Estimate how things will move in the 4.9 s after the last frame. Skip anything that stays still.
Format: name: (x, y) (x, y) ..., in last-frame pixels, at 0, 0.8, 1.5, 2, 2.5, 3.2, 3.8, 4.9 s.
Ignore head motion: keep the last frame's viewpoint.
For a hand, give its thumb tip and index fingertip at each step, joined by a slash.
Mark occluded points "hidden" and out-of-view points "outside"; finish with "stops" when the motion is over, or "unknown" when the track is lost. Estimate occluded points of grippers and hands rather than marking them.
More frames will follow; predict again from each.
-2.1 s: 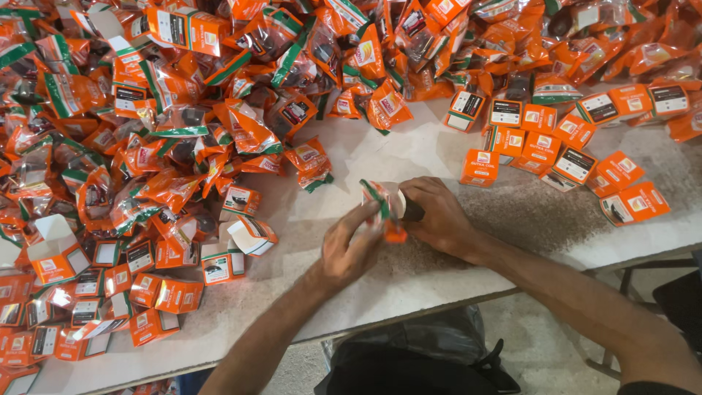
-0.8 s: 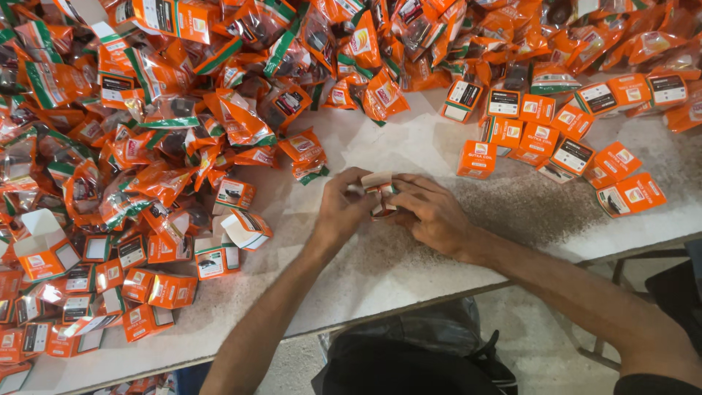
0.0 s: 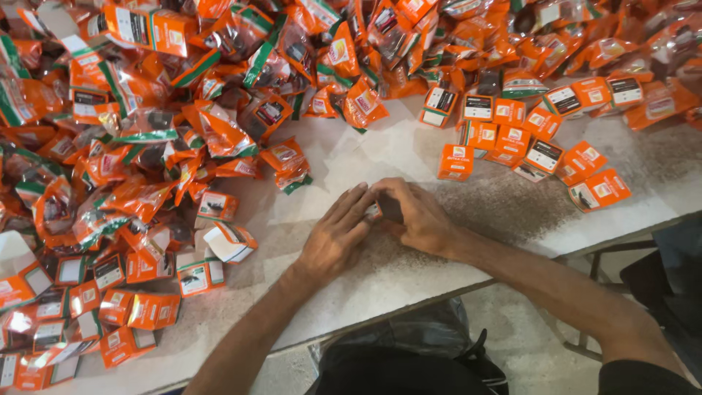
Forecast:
small orange carton: (383, 207) (447, 132) stops
small orange carton: hidden hidden hidden (340, 103) (375, 204) (378, 204) (373, 200) (362, 199)
orange and green plastic pouch: (287, 165) (287, 165) (287, 165) (295, 165) (302, 166) (365, 216) (360, 199) (360, 201)
left hand: (362, 238)/(367, 221) (263, 29)/(255, 14) outside (325, 115)/(322, 105) (311, 170)/(301, 147) (369, 230)/(360, 223) (360, 201)/(339, 181) (360, 194)/(360, 194)
right hand: (377, 227)/(377, 185) (380, 207)/(373, 173) (375, 209)/(371, 175) (380, 201)/(406, 145) (374, 225)/(367, 185) (366, 227)/(364, 191) (376, 225)/(373, 188) (378, 221)/(370, 187)

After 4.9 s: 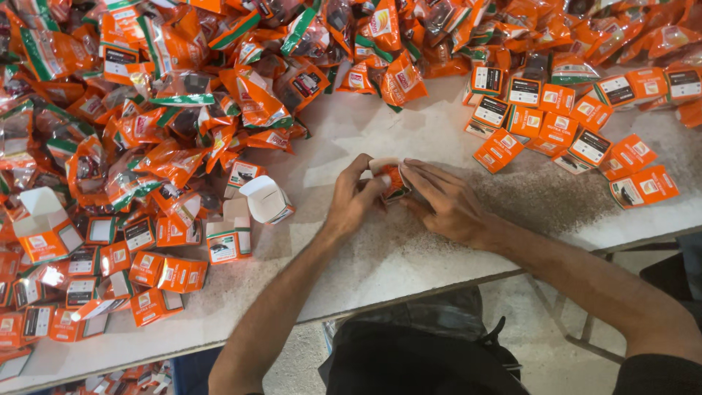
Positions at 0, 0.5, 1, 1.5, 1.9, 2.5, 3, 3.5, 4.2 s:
small orange carton: (391, 179) (389, 185) (397, 189) (403, 185) (397, 193) (462, 119) stops
small orange carton: (267, 200) (267, 200) (267, 200) (267, 200) (267, 200) (383, 186) (392, 177) (396, 179) (391, 176)
orange and green plastic pouch: (258, 99) (258, 99) (258, 99) (258, 99) (258, 99) (258, 99) (278, 116) (340, 157) (393, 178)
left hand: (390, 174)/(388, 174) (372, 180)/(386, 178) (406, 197)/(401, 172) (406, 204)/(408, 186) (385, 214)/(392, 199) (370, 219)/(379, 202) (305, 163)/(298, 130) (362, 178)/(346, 157) (388, 182)/(385, 166)
right hand: (404, 203)/(401, 167) (405, 209)/(394, 174) (412, 199)/(411, 169) (414, 193)/(423, 159) (409, 199)/(404, 165) (394, 218)/(390, 164) (400, 199)/(398, 158) (404, 190)/(401, 158) (406, 198)/(400, 161)

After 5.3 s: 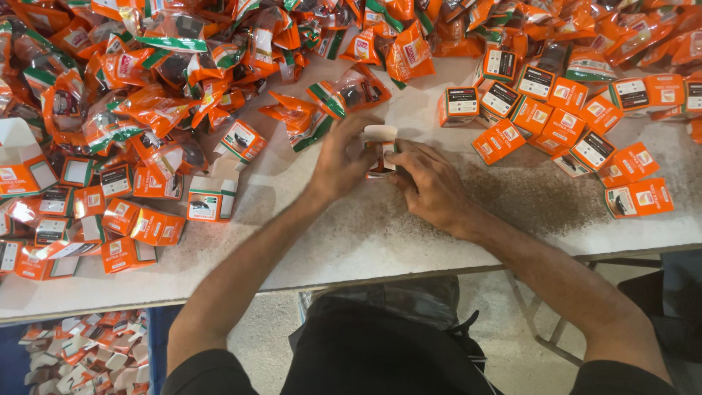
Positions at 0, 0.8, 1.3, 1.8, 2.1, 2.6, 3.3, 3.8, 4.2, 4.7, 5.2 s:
small orange carton: (381, 150) (387, 160) (446, 108) (451, 111) stops
small orange carton: hidden hidden hidden (410, 18) (377, 168) (383, 166) (387, 154) (386, 149) (383, 153) (386, 156) (389, 162)
orange and green plastic pouch: (296, 118) (296, 118) (296, 118) (296, 118) (306, 109) (328, 132) (378, 150) (378, 151) (378, 152) hidden hidden
left hand: (374, 148)/(374, 133) (377, 184)/(380, 170) unknown
right hand: (392, 181)/(390, 158) (391, 184)/(396, 139) (417, 145)/(430, 100) (427, 159)/(476, 103) (386, 189)/(391, 152) (386, 188)/(390, 154) (394, 187)/(397, 141) (390, 183)/(394, 141) (393, 184)/(391, 154) (388, 185)/(398, 161) (395, 185)/(410, 151)

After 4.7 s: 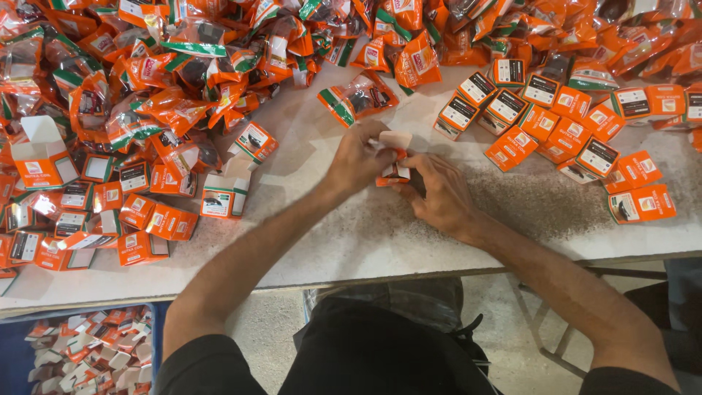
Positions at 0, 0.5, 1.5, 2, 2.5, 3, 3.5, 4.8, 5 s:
small orange carton: (393, 160) (396, 166) (446, 124) (449, 127) (450, 121) stops
small orange carton: hidden hidden hidden hidden hidden (421, 153) (398, 158) stops
orange and green plastic pouch: (358, 99) (358, 99) (358, 99) (358, 99) (358, 99) (358, 99) (360, 93) (390, 152) (388, 153)
left hand: (393, 153)/(395, 144) (392, 182)/(396, 163) (420, 43)/(419, 28) unknown
right hand: (395, 188)/(405, 165) (401, 189)/(416, 156) (439, 137)/(453, 90) (422, 153)/(450, 113) (430, 151)/(448, 116) (411, 170)/(416, 131) (393, 181)/(402, 150) (399, 177)/(407, 145) (404, 174)/(402, 145)

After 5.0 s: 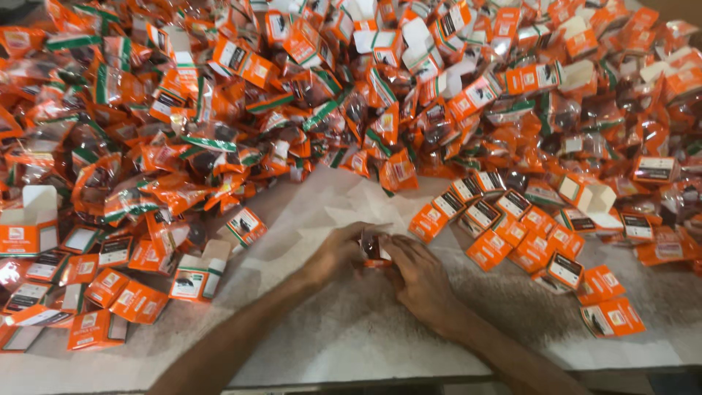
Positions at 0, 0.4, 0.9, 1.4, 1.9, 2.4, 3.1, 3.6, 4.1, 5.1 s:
small orange carton: (376, 249) (377, 248) (383, 248) (384, 256) (511, 204) stops
small orange carton: (245, 228) (245, 228) (245, 228) (245, 228) (354, 250) (377, 252) (377, 254) (370, 248) (370, 251) (373, 257)
small orange carton: (196, 278) (196, 278) (196, 278) (196, 278) (281, 248) (275, 252) stops
orange and green plastic pouch: (355, 161) (355, 161) (355, 161) (355, 161) (355, 161) (362, 159) (366, 251) (368, 252) (370, 251) hidden
left hand: (366, 248)/(381, 236) (375, 243)/(376, 235) (374, 266)/(380, 248) (330, 285)/(336, 253) (333, 292)/(334, 257) (354, 186)/(374, 162) (365, 268)/(372, 247) (369, 243)/(365, 235) (366, 251)/(357, 240) (364, 277)/(369, 257)
right hand: (385, 269)/(384, 241) (381, 271)/(384, 247) (380, 270)/(399, 245) (400, 260)/(392, 231) (371, 289)/(371, 238) (369, 273)/(380, 233) (374, 280)/(379, 242) (372, 282)/(379, 242) (373, 276)/(389, 238) (379, 279)/(394, 254)

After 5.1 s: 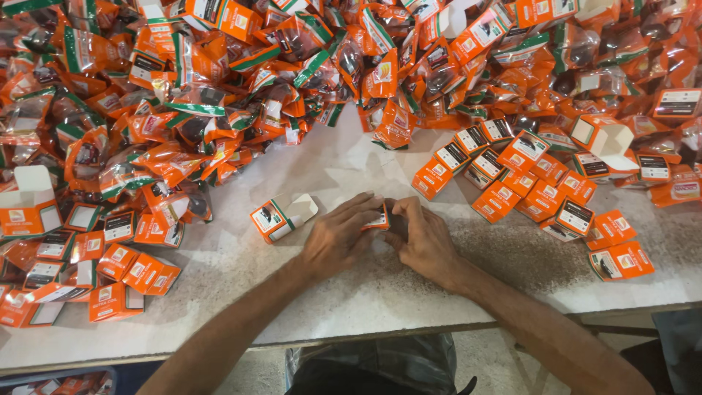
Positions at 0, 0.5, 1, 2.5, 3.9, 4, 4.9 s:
small orange carton: (485, 168) (485, 168) (485, 168) (485, 168) (485, 168) (485, 168) (546, 179)
small orange carton: (472, 140) (472, 140) (472, 140) (472, 140) (472, 140) (472, 140) (522, 143)
small orange carton: (452, 157) (452, 157) (452, 157) (452, 157) (452, 157) (452, 157) (512, 164)
small orange carton: (431, 178) (431, 178) (431, 178) (431, 178) (431, 178) (431, 178) (510, 198)
small orange carton: (523, 151) (523, 151) (523, 151) (523, 151) (523, 151) (523, 151) (611, 150)
small orange carton: (378, 216) (376, 220) (502, 142) (502, 142) (502, 142) (502, 142) (554, 156)
small orange carton: (279, 217) (279, 217) (390, 194) (378, 204) (377, 216) (378, 217) (491, 160)
orange and green plastic pouch: (393, 124) (393, 124) (393, 124) (380, 215) hidden hidden hidden
small orange carton: (496, 201) (496, 201) (496, 201) (496, 201) (496, 201) (496, 201) (544, 218)
small orange carton: (621, 261) (621, 261) (621, 261) (621, 261) (621, 261) (621, 261) outside
small orange carton: (610, 229) (610, 229) (610, 229) (610, 229) (610, 229) (610, 229) (659, 219)
small orange carton: (541, 201) (541, 201) (541, 201) (541, 201) (541, 201) (541, 201) (602, 220)
left hand: (370, 236)/(374, 216) (360, 245)/(363, 230) (362, 234)/(365, 205) (377, 219)/(371, 202) (368, 232)/(370, 219) (365, 235)/(367, 225) (520, 232)/(515, 151)
right hand: (385, 237)/(399, 211) (381, 238)/(383, 196) (387, 221)/(391, 190) (382, 239)/(382, 200) (386, 239)/(395, 213) (386, 239)/(394, 212) (563, 230)/(628, 199)

